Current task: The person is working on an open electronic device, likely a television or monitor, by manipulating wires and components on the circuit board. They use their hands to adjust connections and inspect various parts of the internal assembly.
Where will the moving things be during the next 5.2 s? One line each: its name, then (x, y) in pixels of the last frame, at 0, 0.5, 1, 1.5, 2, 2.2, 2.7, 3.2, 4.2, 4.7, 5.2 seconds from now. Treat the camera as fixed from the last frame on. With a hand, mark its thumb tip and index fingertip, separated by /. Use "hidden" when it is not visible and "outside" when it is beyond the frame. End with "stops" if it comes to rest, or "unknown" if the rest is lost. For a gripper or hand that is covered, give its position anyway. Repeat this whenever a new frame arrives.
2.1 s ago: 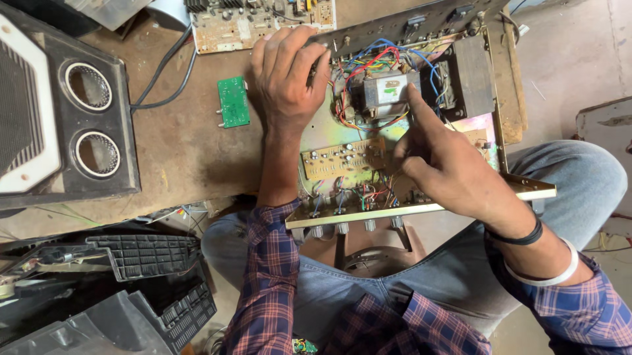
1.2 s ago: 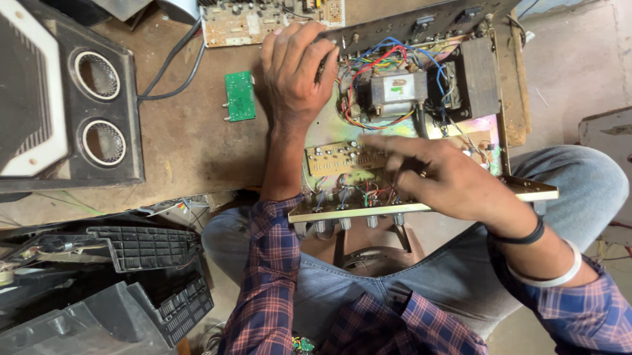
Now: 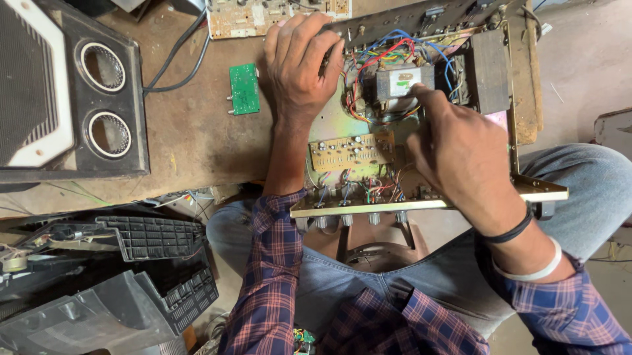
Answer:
left hand: (341, 42)/(333, 35) outside outside (261, 32)/(241, 24) (415, 145)/(409, 147) (459, 154)/(458, 156) (415, 93)/(409, 91) (433, 49)/(429, 42) outside outside outside
right hand: (411, 138)/(418, 84) (310, 78)/outside (286, 122)/(290, 34) (338, 202)/(353, 193) (479, 324)/(483, 306) (502, 323)/(514, 270) (442, 218)/(479, 146) (472, 173)/(560, 89) (357, 64)/(363, 11) outside outside

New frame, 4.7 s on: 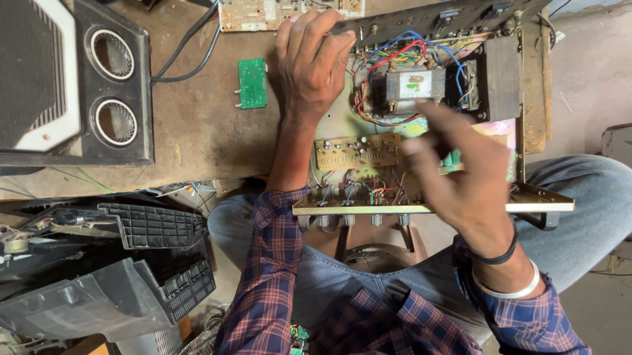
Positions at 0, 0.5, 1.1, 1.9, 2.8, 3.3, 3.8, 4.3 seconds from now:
brown circuit board with green capacitors: (460, 154) (460, 154) (460, 154) (481, 167) (541, 190) (508, 194) (488, 200) (528, 213)
left hand: (351, 41)/(348, 36) (426, 21)/(423, 13) (456, 57)/(456, 51) (385, 65)/(382, 59) (446, 89)/(449, 81) (432, 95)/(435, 87) (411, 98)/(414, 89) (450, 122)/(457, 116)
right hand: (410, 139)/(420, 111) outside/(623, 131) outside (444, 171)/(453, 161) (498, 199)/(494, 182) (483, 220)/(456, 202) (461, 232)/(430, 210) (502, 228)/(490, 207)

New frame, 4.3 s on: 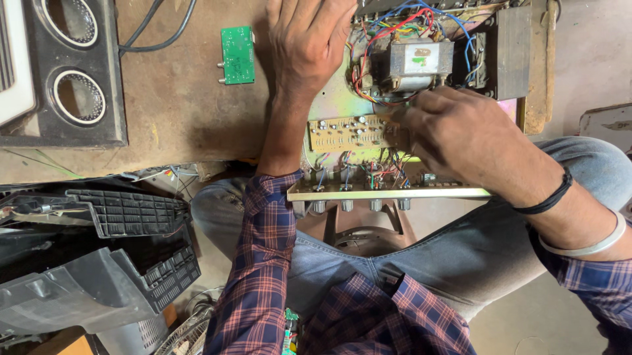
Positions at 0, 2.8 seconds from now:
brown circuit board with green capacitors: (434, 120) (473, 206)
right hand: (413, 146)/(401, 123) (452, 221)/(459, 189)

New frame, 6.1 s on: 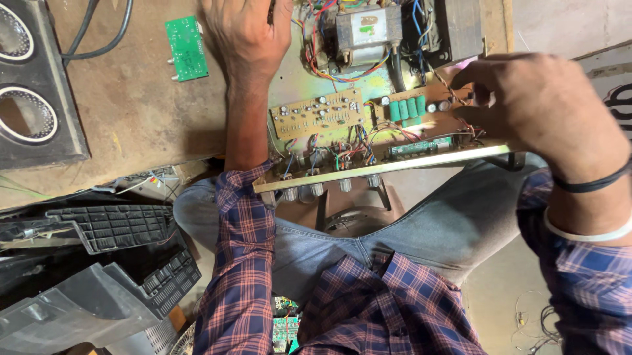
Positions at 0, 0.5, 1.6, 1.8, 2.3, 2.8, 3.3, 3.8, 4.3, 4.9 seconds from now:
brown circuit board with green capacitors: (424, 106) (397, 108) (411, 116) (399, 114) (389, 119) (381, 127) (370, 132) (355, 130) (344, 133) (338, 135)
right hand: (457, 113)/(462, 81) (418, 115)/(431, 101) (425, 112)/(424, 101) (412, 113)/(415, 101) (400, 115)/(401, 105) (393, 123)/(394, 112) (378, 131)/(381, 116) (365, 133)/(375, 124) (359, 128)/(369, 125) (357, 132)/(362, 125)

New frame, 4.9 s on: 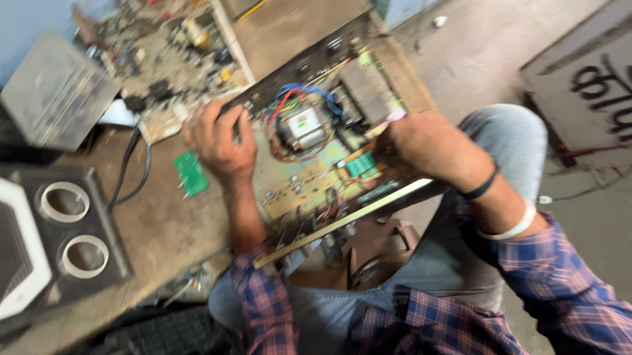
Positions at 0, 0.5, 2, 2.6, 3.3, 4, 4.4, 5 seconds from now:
brown circuit board with green capacitors: (373, 158) (353, 152) (382, 140) (423, 153) stops
left hand: (246, 112)/(238, 107) (236, 104)/(227, 102) (271, 96)/(264, 93) (292, 94)/(285, 92) unknown
right hand: (391, 148)/(394, 141) (377, 155)/(384, 144) (400, 133)/(383, 99) (417, 137)/(398, 103) (427, 143)/(407, 111) (419, 148)/(399, 98) (431, 146)/(412, 104) (432, 151)/(415, 105)

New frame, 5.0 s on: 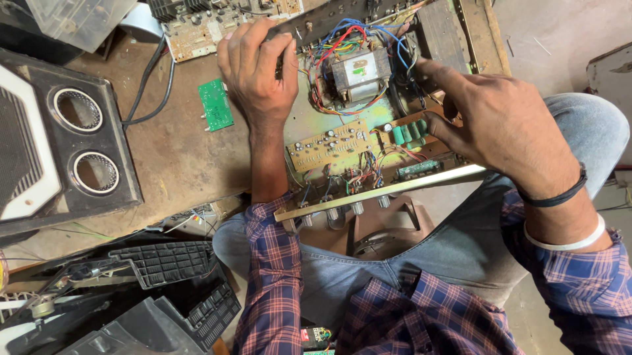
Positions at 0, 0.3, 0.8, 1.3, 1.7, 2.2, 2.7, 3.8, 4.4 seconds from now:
left hand: (293, 41)/(285, 36) (273, 47)/(264, 40) (257, 44)/(246, 38) (260, 43)/(249, 38) (267, 45)/(256, 40) (277, 40)/(268, 36) (289, 40)/(279, 35) (313, 37)/(306, 32) (334, 36)/(326, 32)
right hand: (432, 122)/(425, 60) (407, 126)/(403, 62) (391, 129)/(385, 55) (390, 126)/(386, 56) (397, 132)/(393, 50) (417, 117)/(439, 95) (439, 92)/(469, 55) (453, 107)/(453, 66) (464, 107)/(466, 80)

